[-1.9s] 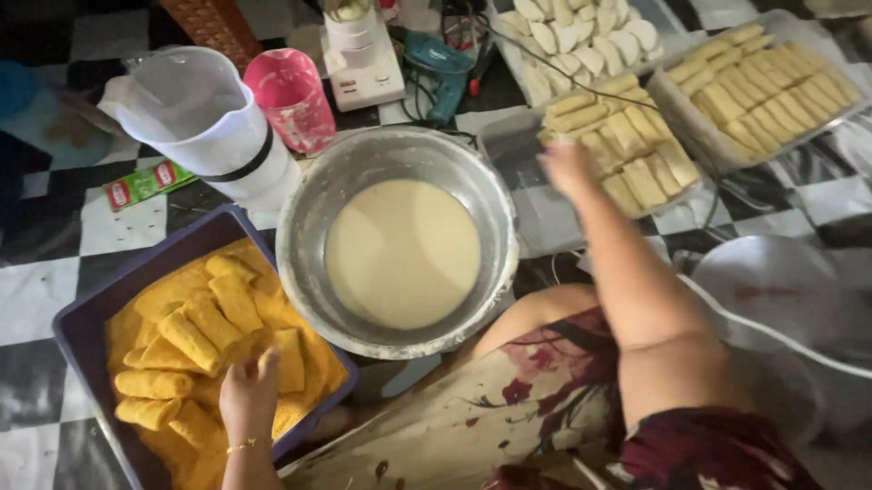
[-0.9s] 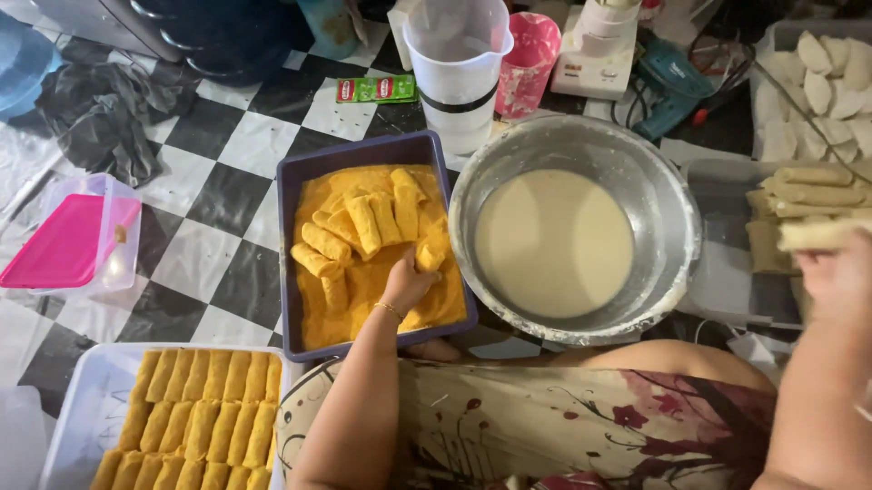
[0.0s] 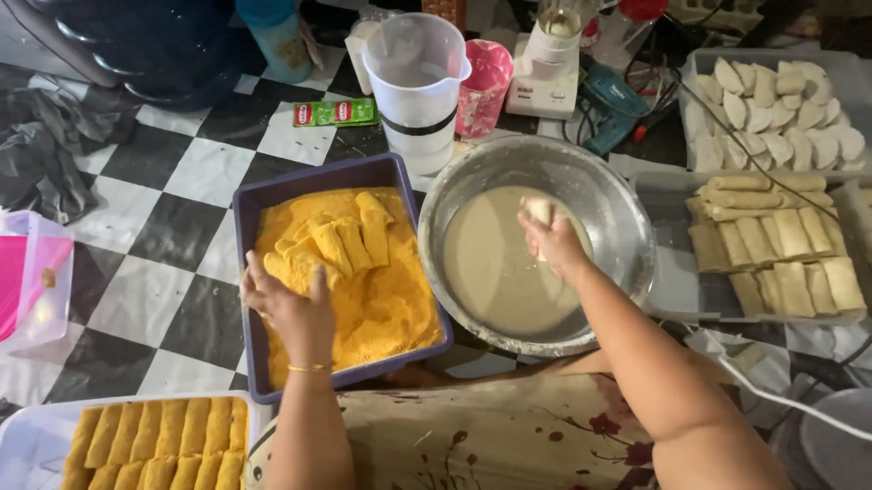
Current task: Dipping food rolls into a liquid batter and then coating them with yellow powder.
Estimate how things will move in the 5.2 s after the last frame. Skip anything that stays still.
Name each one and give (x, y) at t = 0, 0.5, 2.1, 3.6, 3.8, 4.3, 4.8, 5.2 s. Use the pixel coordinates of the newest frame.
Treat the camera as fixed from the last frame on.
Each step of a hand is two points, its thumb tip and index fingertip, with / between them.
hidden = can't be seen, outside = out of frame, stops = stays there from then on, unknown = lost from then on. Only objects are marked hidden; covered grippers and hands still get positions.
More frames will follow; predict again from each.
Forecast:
food roll: (356, 277) (328, 276) stops
food roll: (540, 216) (517, 221) hidden (319, 331) stops
food roll: hidden hidden (747, 248) (552, 231) (555, 239) (402, 297) stops
left hand: (326, 266)/(259, 255) (409, 309)/(396, 286) (407, 307)/(394, 286) (422, 302)/(411, 283) (415, 304)/(402, 295) (409, 291)/(393, 291) (394, 282)/(371, 295) (408, 289)/(393, 291)
right hand: (523, 212)/(523, 207) (514, 249)/(511, 209) (735, 200)/(721, 199) (527, 225)/(539, 203) (535, 247)/(548, 224) (416, 263)/(414, 261) (557, 259)/(555, 252) (547, 263)/(544, 259)

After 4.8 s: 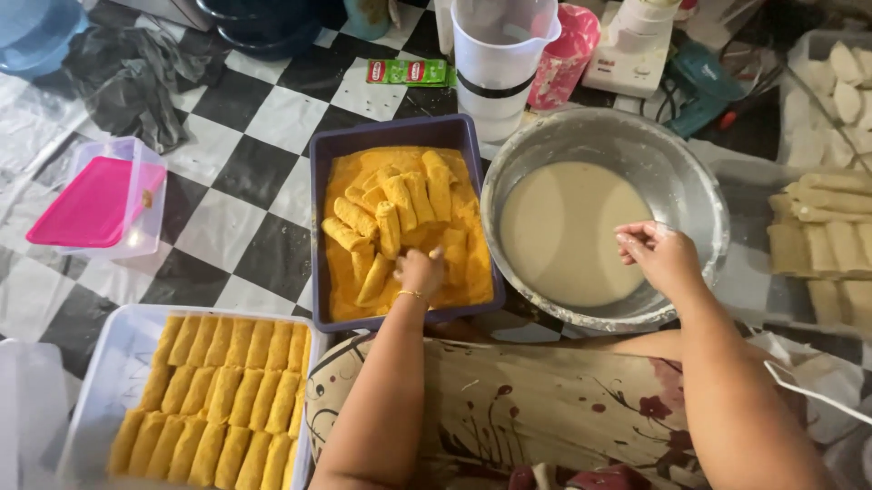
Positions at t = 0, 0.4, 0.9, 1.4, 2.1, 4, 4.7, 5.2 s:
food roll: (455, 255) (452, 259) (447, 267) (442, 258) (454, 258) (185, 370) hidden hidden
left hand: (445, 247)/(421, 258) (461, 254)/(444, 255) (463, 266)/(445, 264) (397, 272)/(402, 272) (463, 264)/(446, 251) (180, 381)/(181, 380) (257, 299)/(262, 295) (372, 290)/(377, 277)
right hand: (617, 242)/(616, 235) (607, 245)/(604, 241) (604, 252)/(602, 245) (600, 253)/(599, 246) (603, 259)/(599, 249) (597, 257)/(597, 249) (591, 260)/(591, 255) (597, 261)/(597, 256)

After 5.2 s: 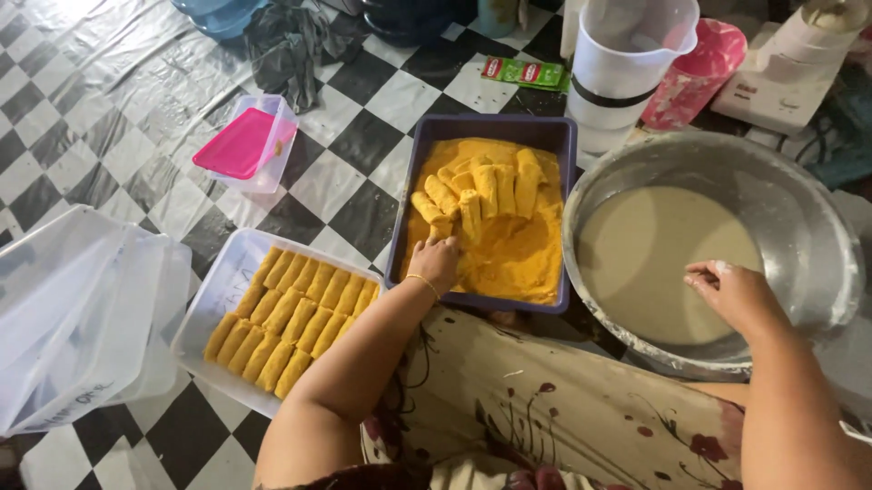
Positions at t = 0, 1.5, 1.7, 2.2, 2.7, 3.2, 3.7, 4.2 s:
food roll: (439, 253) (273, 288) hidden hidden hidden hidden hidden hidden
food roll: (440, 230) (440, 230) (440, 230) (440, 230) (449, 238) (408, 217) (257, 277) hidden
left hand: (449, 260)/(455, 249) (273, 279)/(273, 280) (280, 270)/(286, 266) (304, 252)/(301, 240) (438, 256)/(437, 230) (399, 235)/(395, 203) (257, 266)/(256, 258) (264, 271)/(248, 273)
right hand: (693, 282)/(694, 277) (713, 285)/(712, 275) (700, 284)/(700, 274) (683, 285)/(686, 279) (683, 287)/(686, 282) (692, 286)/(694, 278) unknown

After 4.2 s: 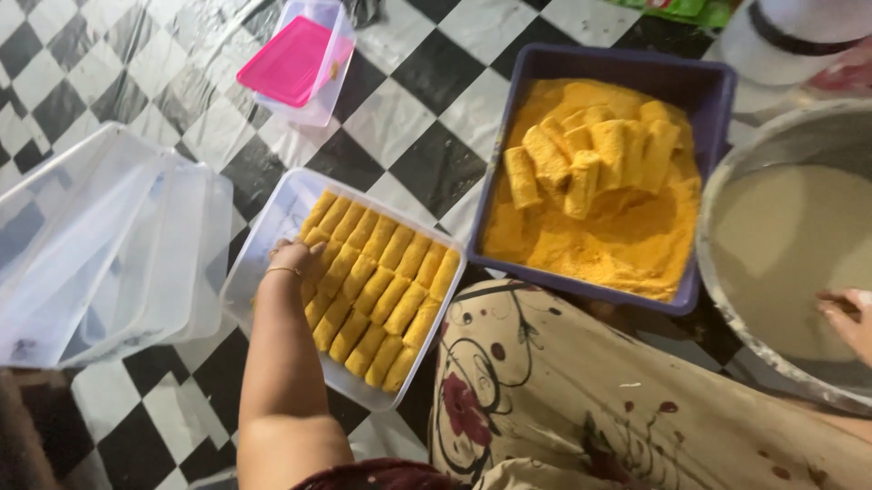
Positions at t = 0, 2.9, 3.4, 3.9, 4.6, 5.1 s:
food roll: (520, 177) (303, 241) hidden hidden hidden hidden
left hand: (322, 245)/(301, 245) (318, 245)/(323, 237) (341, 257)/(346, 245) (344, 270)/(348, 271) (493, 176)/(490, 168) (555, 177)/(539, 155)

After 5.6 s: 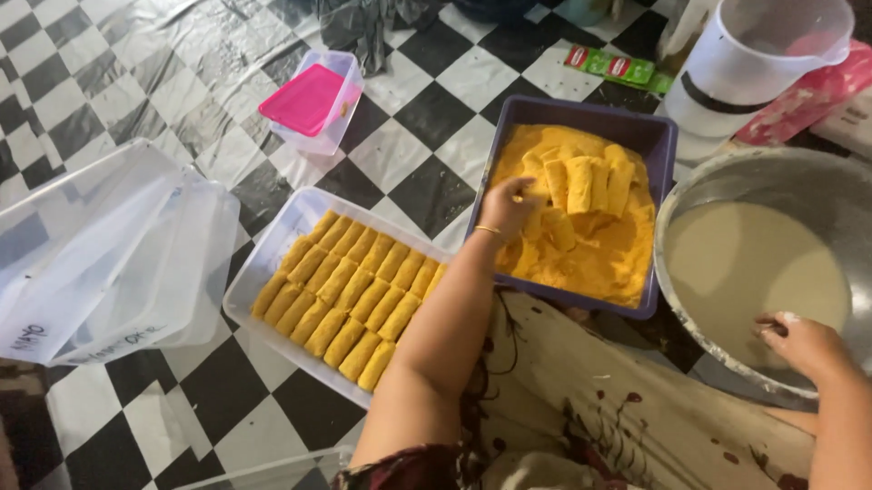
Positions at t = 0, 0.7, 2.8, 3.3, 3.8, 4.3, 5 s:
food roll: (559, 229) (559, 229) hidden hidden hidden (595, 227) (413, 248)
food roll: (531, 195) (413, 253) hidden hidden hidden hidden hidden
left hand: (533, 202)/(529, 180) (420, 265)/(414, 245) unknown
right hand: (764, 333)/(765, 326) (769, 335)/(768, 324) (745, 297)/(747, 287) (745, 305)/(748, 294) (752, 301)/(753, 290) (760, 317)/(764, 303) (764, 325)/(759, 310)

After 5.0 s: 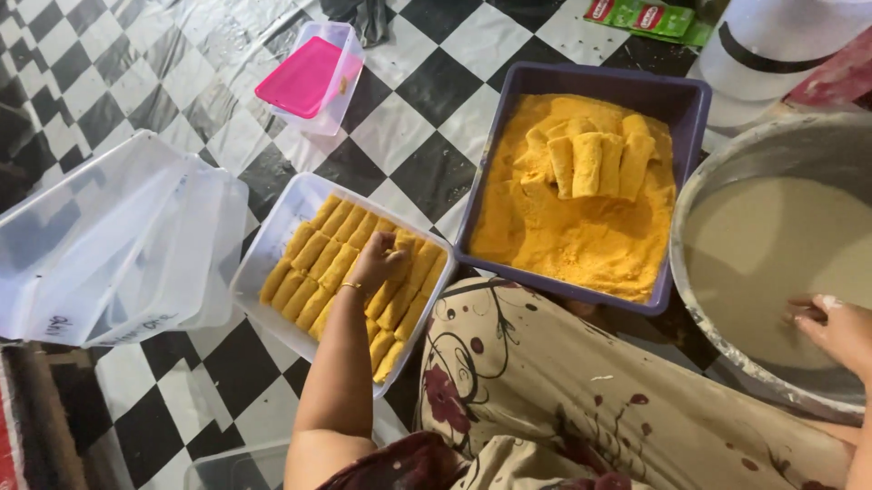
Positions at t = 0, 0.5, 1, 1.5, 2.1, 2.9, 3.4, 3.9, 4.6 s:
food roll: (535, 166) (535, 166) (554, 167) (554, 204) (545, 222) (388, 234) hidden hidden hidden
food roll: (561, 166) (561, 166) (561, 166) (565, 194) (566, 198) (566, 198) (566, 198) (565, 209) (367, 224)
left hand: (402, 254)/(396, 239) (413, 252)/(399, 254) (552, 173)/(541, 163) (563, 225)/(556, 202) (539, 243)/(539, 212) (388, 238)/(384, 224) (472, 207)/(476, 197) (575, 214)/(580, 206) (374, 233)/(370, 218)

